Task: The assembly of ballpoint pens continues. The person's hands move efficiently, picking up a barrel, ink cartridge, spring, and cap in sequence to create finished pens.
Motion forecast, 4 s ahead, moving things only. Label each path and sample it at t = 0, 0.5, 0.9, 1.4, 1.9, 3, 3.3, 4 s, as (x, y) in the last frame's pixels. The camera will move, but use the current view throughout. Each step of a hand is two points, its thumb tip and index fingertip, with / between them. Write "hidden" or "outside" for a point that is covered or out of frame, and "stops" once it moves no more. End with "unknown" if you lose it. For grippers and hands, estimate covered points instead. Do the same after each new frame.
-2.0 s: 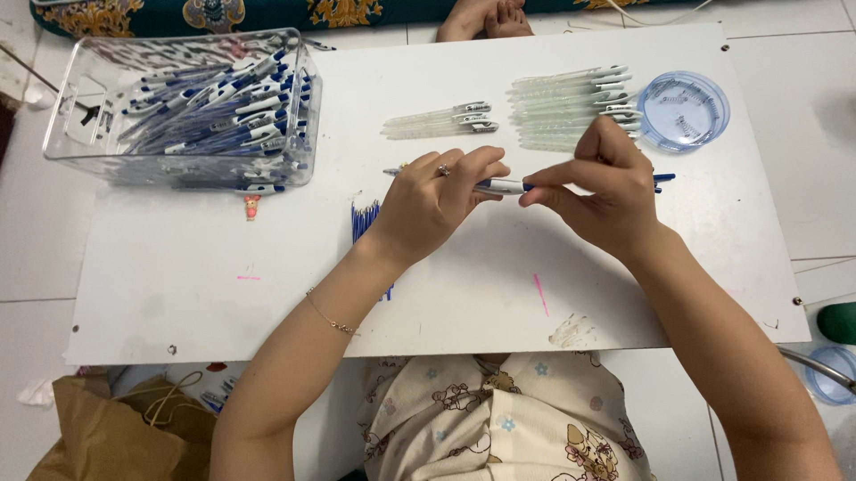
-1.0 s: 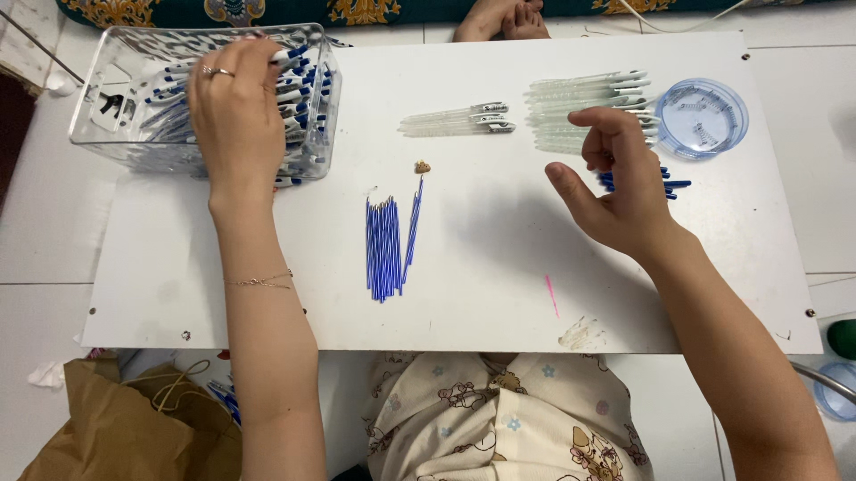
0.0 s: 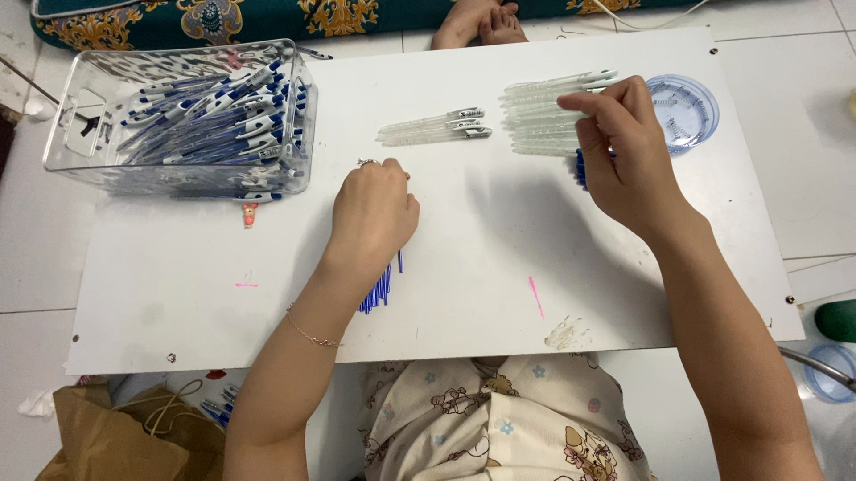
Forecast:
clear pen barrel with white clip: (436, 136) (436, 136) (436, 136) (436, 136) (436, 136) (440, 154) (460, 172) (567, 138)
blue ink cartridge: (400, 230) (421, 219) (442, 209) (476, 192) (481, 195) (432, 152) (460, 171) (475, 180)
small metal spring: hidden hidden hidden (510, 172) (505, 182) (443, 146) (472, 169) hidden
left hand: (402, 195)/(396, 182) (402, 193)/(398, 197) (428, 160)/(428, 156) (475, 190)/(493, 179) (477, 197)/(497, 188) (425, 160)/(424, 163) (450, 164)/(448, 176) (479, 176)/(479, 193)
right hand: (588, 119)/(562, 98) (560, 137)/(551, 131) (549, 146)/(550, 132) (521, 172)/(522, 153) (513, 179)/(512, 157) (511, 184)/(504, 168) (505, 188)/(493, 173) (522, 159)/(523, 144)

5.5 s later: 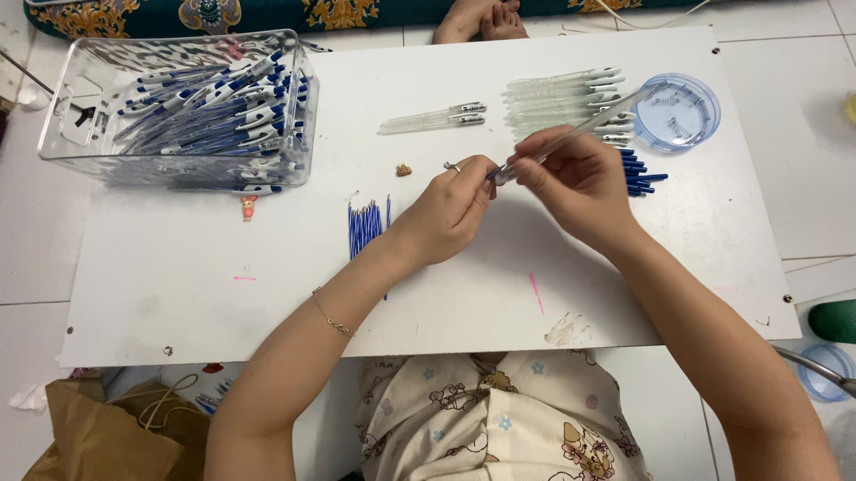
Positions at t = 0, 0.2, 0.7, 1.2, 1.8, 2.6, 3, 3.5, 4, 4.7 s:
clear pen barrel with white clip: (579, 131) (590, 123) (527, 153) (481, 155) (474, 168) (481, 178) (470, 190) (468, 184) stops
blue ink cartridge: (487, 179) (489, 177) (491, 198) hidden hidden hidden hidden hidden hidden hidden
dark blue pen plunger cap: hidden hidden hidden hidden hidden (614, 180) (610, 168) (565, 151) (551, 167) (533, 174)
left hand: (482, 180)/(498, 190) (482, 181)/(498, 192) (491, 206)/(517, 182) (461, 156)/(487, 135) (471, 161)/(495, 149) (490, 181)/(513, 167) (503, 191)/(509, 175) (494, 180)/(496, 172) stops
right hand: (517, 163)/(521, 145) (529, 153)/(532, 138) (505, 173)/(517, 130) (582, 170)/(575, 170) (624, 189)/(618, 180) (615, 188)/(611, 190) (603, 174)/(600, 171) (557, 153)/(551, 152) (559, 166)/(562, 171) (530, 176)/(534, 164)

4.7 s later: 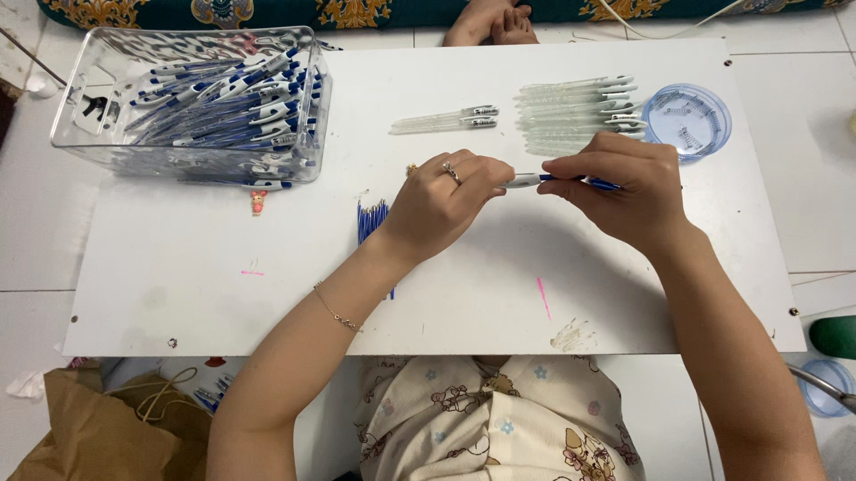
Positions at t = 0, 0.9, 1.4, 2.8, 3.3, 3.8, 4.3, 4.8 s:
clear pen barrel with white clip: (479, 182) (478, 175) (372, 81) hidden hidden hidden hidden hidden
blue ink cartridge: (399, 235) (399, 235) (399, 235) (406, 251) (424, 226) (443, 200) (463, 174) (479, 175)
dark blue pen plunger cap: (547, 178) (545, 168) (433, 88) hidden hidden hidden hidden hidden
left hand: (504, 180)/(506, 176) (510, 177)/(508, 166) (378, 77)/(405, 81) (408, 206)/(403, 210) (420, 204)/(422, 211) (421, 202)/(438, 208) (458, 175)/(455, 179) (476, 176)/(472, 176)
right hand: (544, 179)/(549, 167) (543, 159)/(546, 161) (548, 162)/(547, 150) (685, 135)/(678, 131) (713, 107)/(693, 91) (675, 117)/(685, 103) (686, 127)/(684, 113) (682, 106)/(677, 86)

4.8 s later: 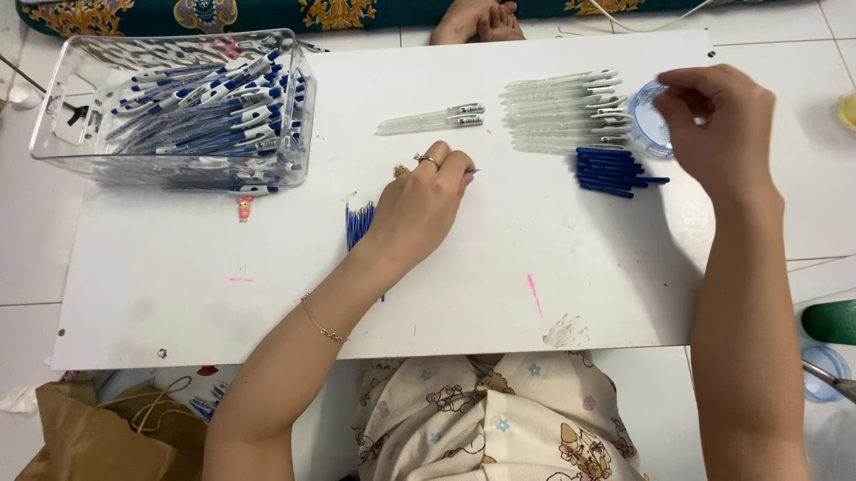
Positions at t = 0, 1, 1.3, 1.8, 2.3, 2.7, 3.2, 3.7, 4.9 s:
clear pen barrel with white clip: (429, 127) (429, 127) (429, 127) (429, 127) (429, 127) (429, 127) (431, 145) (455, 145) (501, 166)
blue ink cartridge: (464, 175) (480, 191) (479, 188) (479, 187) (481, 190) (484, 198) (548, 119) (609, 84) (551, 123)
small metal spring: (659, 86) (511, 184) (513, 181) (505, 180) (508, 183) (520, 168) (535, 149) (549, 131) hidden
left hand: (462, 176)/(458, 176) (489, 191)/(495, 190) (487, 187)/(497, 184) (485, 187)/(490, 182) (483, 193)/(497, 175) (475, 199)/(492, 169) (418, 152)/(417, 144) (435, 152)/(448, 146) (482, 183)/(497, 178)
right hand: (665, 100)/(659, 79) (524, 181)/(512, 178) (528, 175)/(516, 175) (515, 179)/(506, 177) (513, 182)/(503, 177) (494, 201)/(496, 206) (554, 128)/(553, 121) (567, 114)/(565, 104) (539, 158)/(546, 114)

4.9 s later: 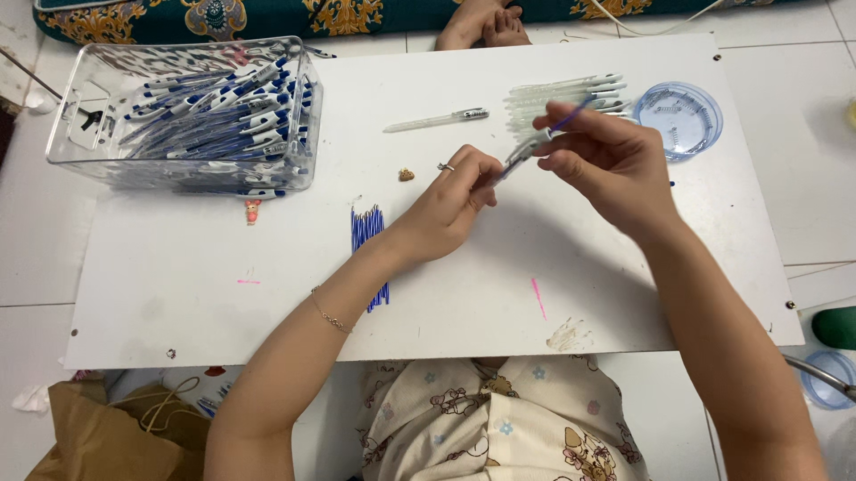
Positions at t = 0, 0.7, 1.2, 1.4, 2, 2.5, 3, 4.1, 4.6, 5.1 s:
clear pen barrel with white clip: (506, 170) (501, 167) (492, 166) (490, 167) (488, 161) (489, 162) (490, 162) (486, 165) (306, 63) hidden
dark blue pen plunger cap: hidden (610, 197) (586, 156) (586, 152) (583, 153) (563, 159) (565, 161) (558, 171) (375, 59) hidden
left hand: (488, 186)/(502, 181) (481, 185)/(499, 178) (471, 177)/(486, 173) (470, 175)/(480, 167) (466, 165)/(475, 163) (447, 157)/(473, 161) (457, 152)/(477, 156) (453, 153)/(476, 153) (255, 81)/(281, 51) (213, 84)/(223, 60)
right hand: (543, 161)/(551, 118) (624, 203)/(619, 203) (604, 159)/(599, 158) (606, 151)/(603, 148) (599, 149)/(603, 149) (578, 158)/(572, 160) (559, 166)/(559, 150) (543, 176)/(556, 161) (524, 179)/(539, 138) (524, 178)/(525, 155)

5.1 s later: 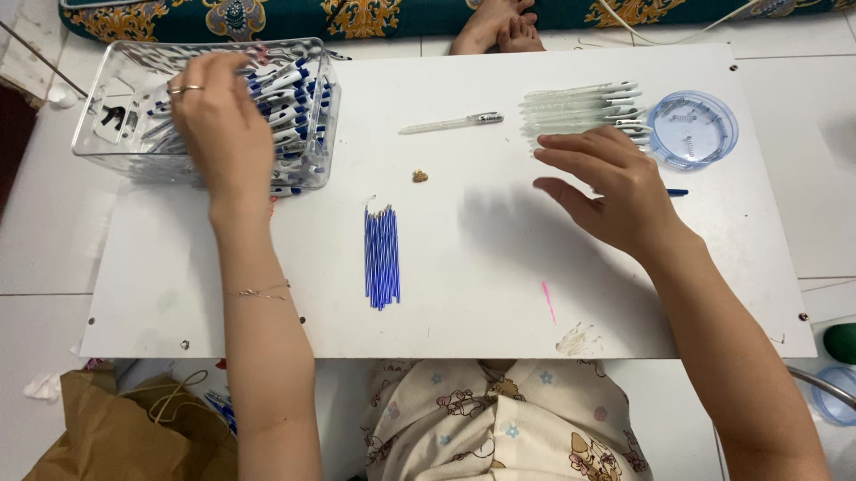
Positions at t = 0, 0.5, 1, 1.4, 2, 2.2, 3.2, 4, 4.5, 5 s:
clear pen barrel with white clip: (452, 124) (451, 127) (417, 103) (423, 120) (482, 237) (485, 234) (494, 228) (482, 194) (482, 195) (485, 174)
blue ink cartridge: (397, 255) (397, 255) (399, 258) (430, 255) (452, 249) (453, 249) (498, 216) (508, 201) (506, 204) (516, 185)
left hand: (233, 82)/(244, 58) (427, 145)/(435, 134) (394, 124)/(410, 112) (418, 141)/(421, 141) (487, 244)/(476, 238) (487, 240)/(479, 235) (482, 227)/(478, 230) (486, 210)/(491, 208) (487, 211)/(493, 208) (497, 172)/(501, 176)
right hand: (536, 181)/(538, 158) (630, 152)/(616, 150) (426, 293)/(400, 280) (436, 287)/(428, 284) (687, 126)/(695, 115) (694, 137)/(700, 128) (565, 190)/(554, 186) (556, 168)/(554, 171) (545, 182)/(544, 185) (537, 182)/(531, 185)

